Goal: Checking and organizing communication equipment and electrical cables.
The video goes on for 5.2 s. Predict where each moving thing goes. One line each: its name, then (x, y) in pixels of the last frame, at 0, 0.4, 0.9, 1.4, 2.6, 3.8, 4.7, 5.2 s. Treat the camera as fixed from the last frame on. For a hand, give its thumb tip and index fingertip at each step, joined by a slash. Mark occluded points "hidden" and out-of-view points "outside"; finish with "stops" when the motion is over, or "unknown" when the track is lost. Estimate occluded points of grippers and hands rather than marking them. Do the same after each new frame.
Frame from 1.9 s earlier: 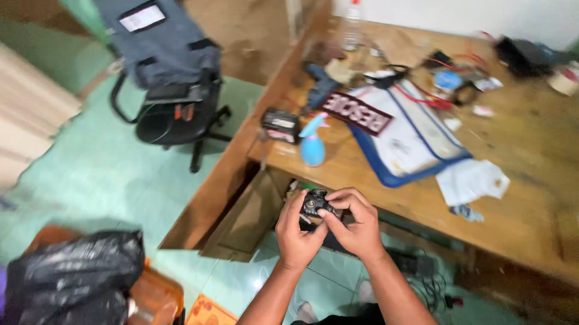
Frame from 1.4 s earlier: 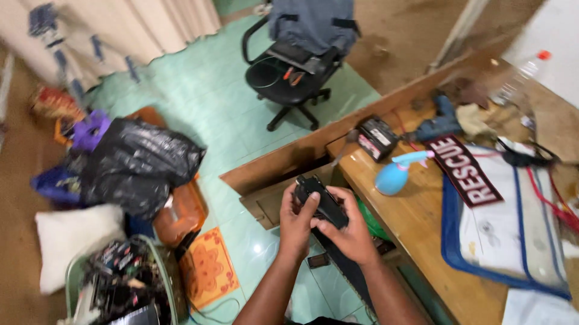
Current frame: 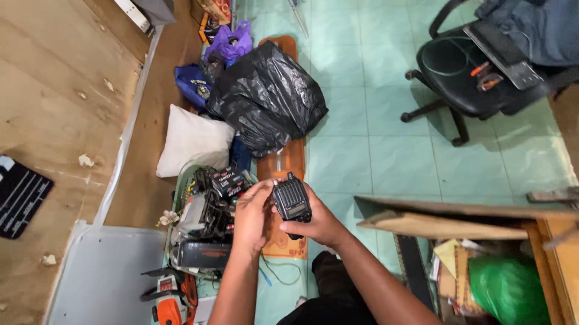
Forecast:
black walkie-talkie: (292, 202) (323, 128) (352, 67) (394, 44) (473, 31) (465, 63) hidden hidden
left hand: (268, 183)/(278, 181) (316, 119)/(314, 111) (349, 63)/(348, 53) (394, 23)/(393, 32) (467, 26)/(465, 29) (451, 70)/(456, 70) (457, 108)/(464, 119) (383, 185)/(385, 199)
right hand: (283, 226)/(286, 179) (302, 149)/(312, 121) (335, 76)/(350, 58) (375, 46)/(395, 40) (471, 32)/(477, 36) (439, 80)/(446, 83) (457, 116)/(460, 129) (364, 200)/(361, 215)

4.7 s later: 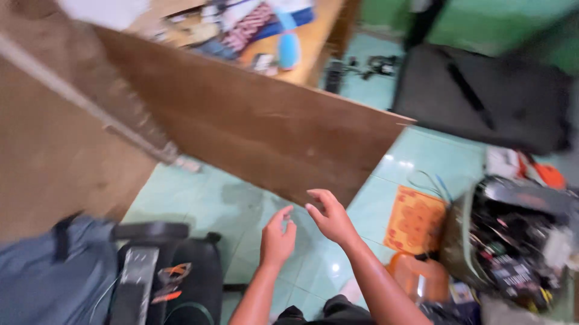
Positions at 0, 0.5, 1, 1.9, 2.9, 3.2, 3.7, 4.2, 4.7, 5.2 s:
clear document pouch with blue trim: (262, 18) (262, 18) (262, 18) (262, 18) (262, 18) (271, 16) (277, 19) (276, 10) (286, 7) outside
maroon RESCUE patch: (249, 27) (249, 27) (249, 27) (249, 27) (249, 27) (249, 27) (259, 14) outside outside outside
left hand: (291, 222)/(290, 207) (425, 152)/(426, 140) (505, 64)/(500, 60) outside outside outside outside outside outside outside
right hand: (308, 206)/(310, 192) (442, 148)/(445, 138) (514, 77)/(519, 70) outside outside outside outside outside outside outside

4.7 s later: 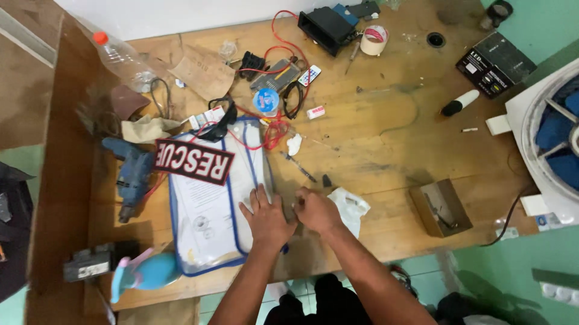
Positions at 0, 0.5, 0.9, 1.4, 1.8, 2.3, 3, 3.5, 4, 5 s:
clear document pouch with blue trim: (222, 199) (204, 196) stops
small white box with pink label: (316, 112) (317, 117) (311, 126) (290, 202) (246, 270) (222, 293) (264, 281) (299, 307) (248, 292) outside
left hand: (295, 219)/(275, 193) (316, 203)/(299, 185) (317, 191)/(301, 178) (297, 190)/(282, 168) (272, 229)/(254, 206) (256, 227)/(239, 213) (278, 247)/(247, 221) (289, 258)/(267, 242) (249, 248)/(237, 233) (201, 256)/(202, 228)
right hand: (295, 205)/(299, 198) (318, 137)/(319, 121) (316, 136)/(316, 129) (298, 186)/(295, 168) (277, 207)/(274, 189) (285, 233)/(303, 186) (298, 210)/(297, 194) (326, 219)/(323, 205) (267, 239)/(267, 220) (212, 283)/(214, 267)

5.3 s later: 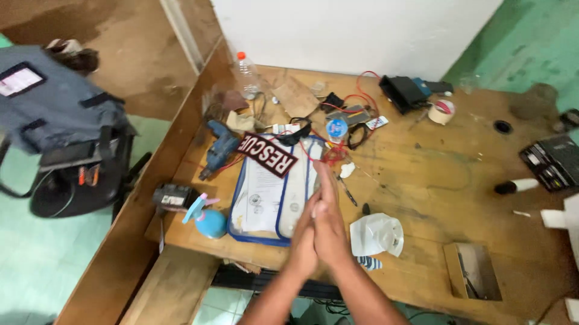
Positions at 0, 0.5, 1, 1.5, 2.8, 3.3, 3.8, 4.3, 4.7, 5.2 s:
small white box with pink label: (317, 209) (273, 234) (165, 299) outside outside outside outside outside outside (45, 166)
left hand: (314, 219)/(322, 194) (274, 233)/(281, 224) (149, 299)/(140, 281) outside outside outside outside outside outside (11, 163)/(22, 162)
right hand: (325, 202)/(326, 166) (304, 220)/(280, 188) (174, 302)/(168, 244) outside outside outside outside outside outside (22, 159)/(30, 159)

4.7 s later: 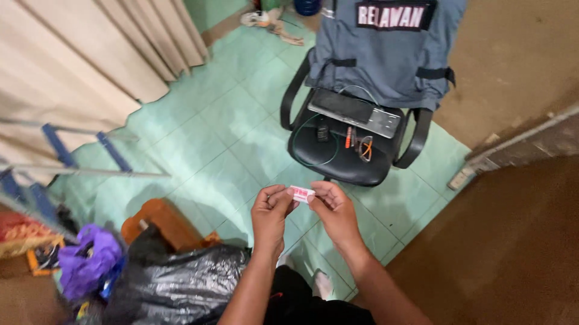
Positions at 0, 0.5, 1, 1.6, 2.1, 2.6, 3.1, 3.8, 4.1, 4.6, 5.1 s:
small white box with pink label: (301, 194) (343, 161) (331, 137) stops
left hand: (288, 192)/(284, 187) (332, 144)/(335, 142) (335, 137)/(334, 134) (402, 198)/(410, 194) outside outside outside outside outside outside outside
right hand: (311, 198)/(313, 185) (346, 145)/(348, 145) (351, 140)/(358, 141) (409, 207)/(420, 213) outside outside outside outside outside outside outside

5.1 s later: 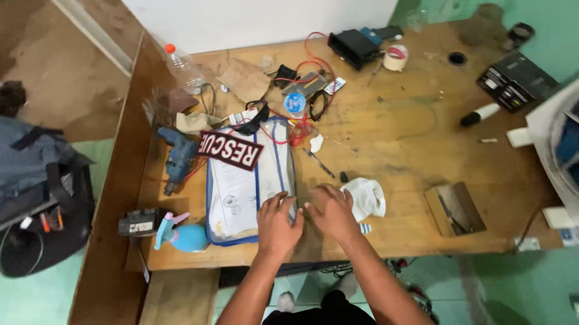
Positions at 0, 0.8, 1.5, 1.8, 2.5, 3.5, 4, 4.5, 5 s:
coiled red cable: (299, 133) (316, 128) (268, 101) (270, 94) (311, 128) (228, 170) (143, 223) (125, 189) (196, 166)
black sunglasses: (254, 120) (254, 120) (254, 120) (254, 120) (255, 143) (235, 173) stops
left hand: (300, 212)/(294, 198) (304, 186)/(298, 177) (253, 167)/(249, 159) (249, 169)/(238, 156) (260, 154)/(234, 136) (161, 201)/(161, 202) (67, 239)/(70, 243) (107, 211)/(101, 213) (144, 187)/(142, 184)
right hand: (308, 206)/(313, 191) (319, 145)/(315, 143) (268, 99)/(268, 90) (271, 84)/(273, 74) (315, 114)/(316, 109) (225, 152)/(219, 147) (125, 215)/(106, 209) (22, 214)/outside (85, 173)/(70, 161)

